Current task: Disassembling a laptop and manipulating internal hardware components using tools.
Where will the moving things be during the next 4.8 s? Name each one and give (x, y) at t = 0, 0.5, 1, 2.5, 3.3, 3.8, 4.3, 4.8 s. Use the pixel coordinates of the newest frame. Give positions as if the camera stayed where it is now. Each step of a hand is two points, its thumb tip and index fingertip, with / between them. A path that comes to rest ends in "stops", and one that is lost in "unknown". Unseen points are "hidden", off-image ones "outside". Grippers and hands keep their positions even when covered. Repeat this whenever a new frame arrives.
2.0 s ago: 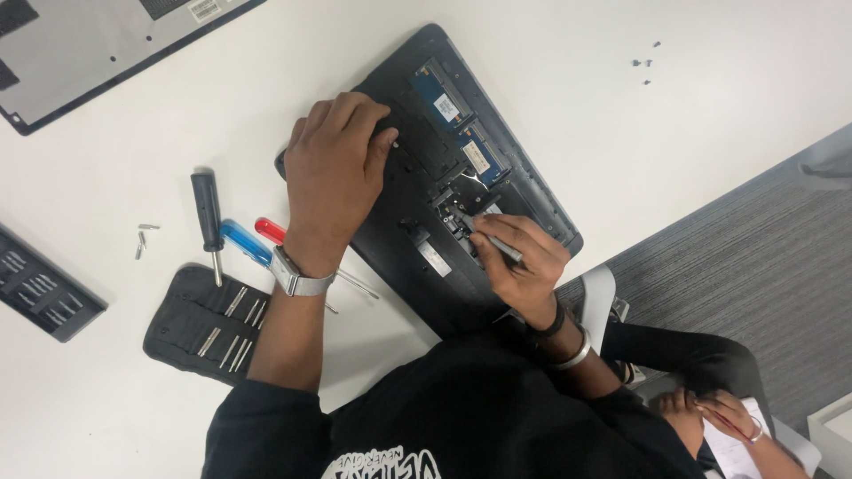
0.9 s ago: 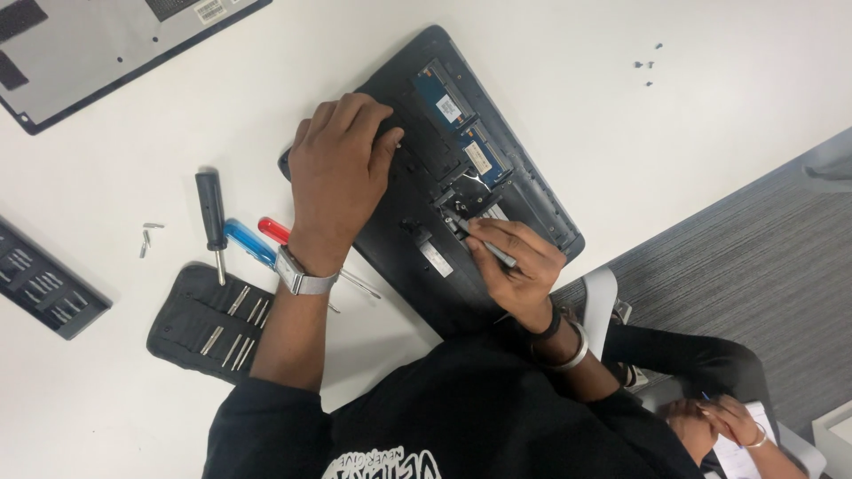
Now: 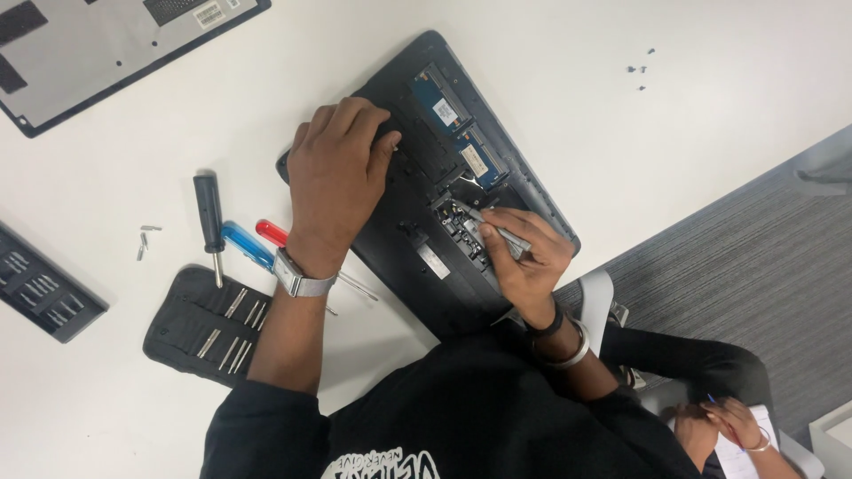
silver precision screwdriver: (495, 228) (513, 219) (511, 209) (274, 193) (222, 205) (218, 233) stops
blue-handled screwdriver: (265, 259) (265, 259) (265, 259) (265, 259) (238, 238) (334, 180) (419, 122) (425, 113)
left hand: (396, 136)/(384, 119) (395, 137)/(386, 124) (427, 169)/(426, 138) (120, 312)/(105, 311) (146, 312)/(134, 314) (193, 265)/(173, 260) (348, 160)/(321, 119) (349, 157)/(317, 120)
right hand: (485, 225)/(488, 213) (505, 216)/(508, 207) (497, 204)/(501, 192) (283, 206)/(273, 185) (226, 260)/(251, 247) (306, 223)/(313, 218) (385, 128)/(381, 121) (385, 121)/(374, 121)

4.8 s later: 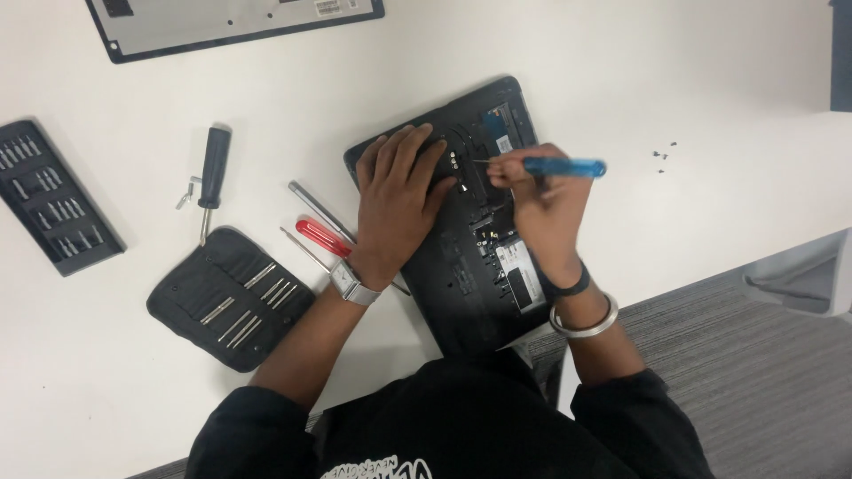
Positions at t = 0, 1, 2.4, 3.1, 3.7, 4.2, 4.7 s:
blue-handled screwdriver: (528, 165) (519, 161) (559, 132) (531, 83) (468, 66) (494, 65) (489, 56)
left hand: (452, 181)/(440, 142) (458, 187)/(407, 119) (457, 189)/(407, 121) (487, 198)/(480, 154) (481, 192)/(465, 143) (500, 86)/(479, 44) outside/(485, 19)
right hand: (505, 161)/(498, 159) (497, 151)/(492, 147) (534, 126)/(528, 135) (514, 102)/(507, 106) (468, 83)/(469, 97) (494, 88)/(493, 100) (496, 100)/(493, 89)

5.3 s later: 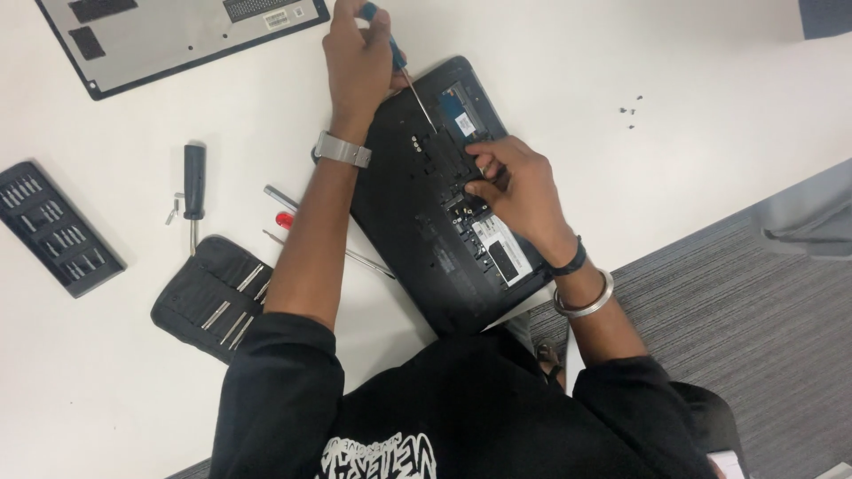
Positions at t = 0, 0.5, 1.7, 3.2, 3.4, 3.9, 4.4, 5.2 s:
blue-handled screwdriver: (401, 67) (409, 72) (414, 85) (392, 65) (406, 50) (522, 104) (514, 129) (514, 200)
left hand: (384, 14)/(377, 7) (404, 31)/(395, 27) (407, 33)/(407, 34) (376, 12)/(374, 6) outside (445, 130)/(441, 106) (424, 149)/(426, 127) (430, 160)/(425, 156)
right hand: (468, 190)/(467, 151) (467, 185)/(469, 151) (465, 194)/(465, 154) (439, 133)/(441, 126) (450, 127)/(445, 119) (482, 133)/(482, 125) (474, 152)/(476, 150) (478, 184)/(488, 193)

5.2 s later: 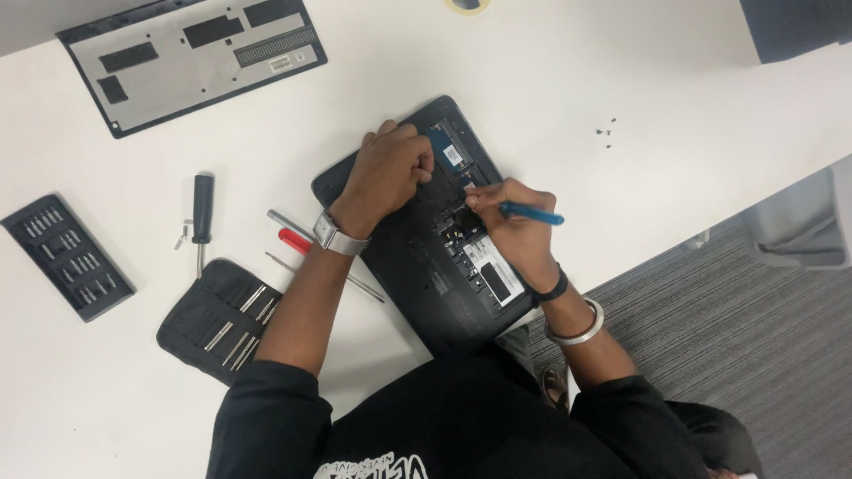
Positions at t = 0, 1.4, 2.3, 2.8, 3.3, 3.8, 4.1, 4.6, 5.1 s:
blue-handled screwdriver: (507, 209) (507, 248) (479, 276) (574, 249) (601, 202) (558, 155) (536, 160) (530, 179) (559, 200)
left hand: (427, 175)/(421, 172) (449, 164)/(461, 167) (491, 178)/(476, 169) (489, 168)/(471, 164) (489, 166)/(477, 160) (481, 160)/(475, 164) stops
right hand: (472, 196)/(482, 204) (484, 241)/(483, 234) (473, 253)/(474, 248) (554, 242)/(566, 239) (596, 202)/(578, 198) (547, 150)/(542, 147) (532, 152)/(528, 165) (535, 165)/(526, 171) (561, 193)/(560, 187)

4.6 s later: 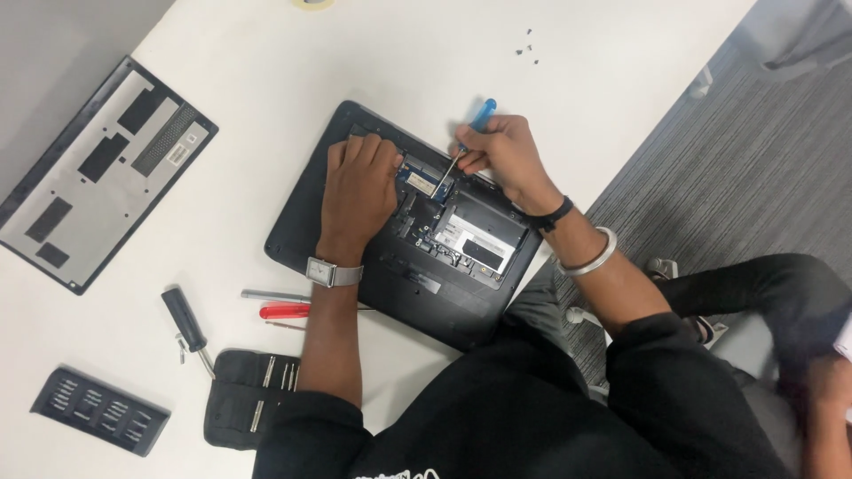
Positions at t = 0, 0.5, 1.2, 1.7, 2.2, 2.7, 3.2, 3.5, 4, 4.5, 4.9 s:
blue-handled screwdriver: (465, 144) (494, 162) (461, 133) (427, 120) (446, 124) (480, 125) (436, 188) (454, 151) (429, 123) (403, 109) (390, 105)
left hand: (400, 154)/(393, 164) (398, 158)/(395, 165) (399, 160)/(396, 165) (345, 135)/(352, 146) (393, 166)/(385, 168) (387, 158)/(379, 171) (387, 159)/(380, 173) (388, 160)/(381, 173) (319, 131)/(338, 145) (312, 130)/(330, 140) (310, 130)/(329, 140)
right hand: (462, 127)/(456, 138) (492, 154)/(489, 147) (458, 117)/(465, 111) (416, 109)/(421, 110) (440, 115)/(439, 112) (493, 96)/(487, 106) (447, 183)/(444, 173) (474, 131)/(468, 132) (446, 97)/(442, 98) (417, 91)/(415, 87) (388, 83)/(396, 85)

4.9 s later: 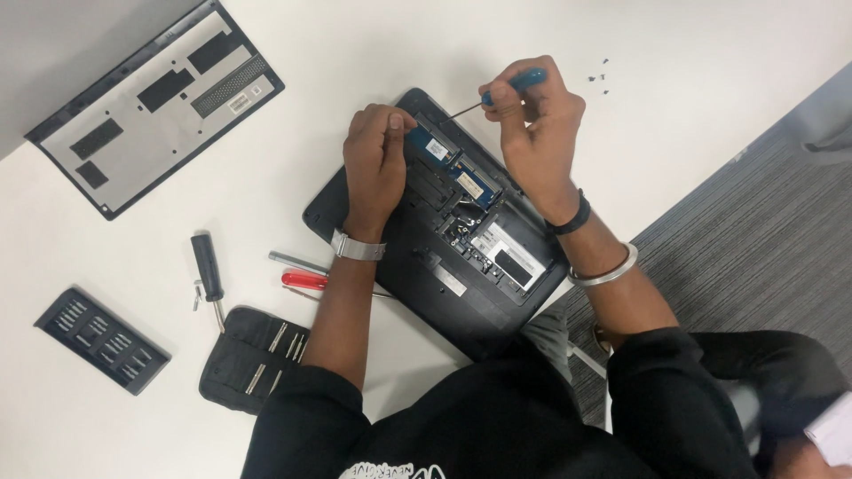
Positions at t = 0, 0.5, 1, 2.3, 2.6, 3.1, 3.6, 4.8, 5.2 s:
blue-handled screwdriver: (489, 100) (470, 89) (619, 232) (741, 351) (522, 346) (420, 348) (392, 342) (415, 360) (415, 360)
left hand: (398, 111)/(410, 124) (400, 111)/(410, 125) (386, 171)/(366, 152) (227, 433)/(113, 364) (130, 418)/(74, 401) (138, 265)/(36, 267) (100, 178)/(26, 198) (380, 319)/(344, 298) (399, 320)/(390, 306)
right hand: (494, 78)/(497, 81) (460, 78)/(474, 79) (598, 237)/(605, 229) (768, 332)/(718, 327) (525, 339)/(510, 323) (417, 341)/(403, 307) (399, 331)/(389, 310) (623, 137)/(627, 139) (631, 137)/(642, 130)

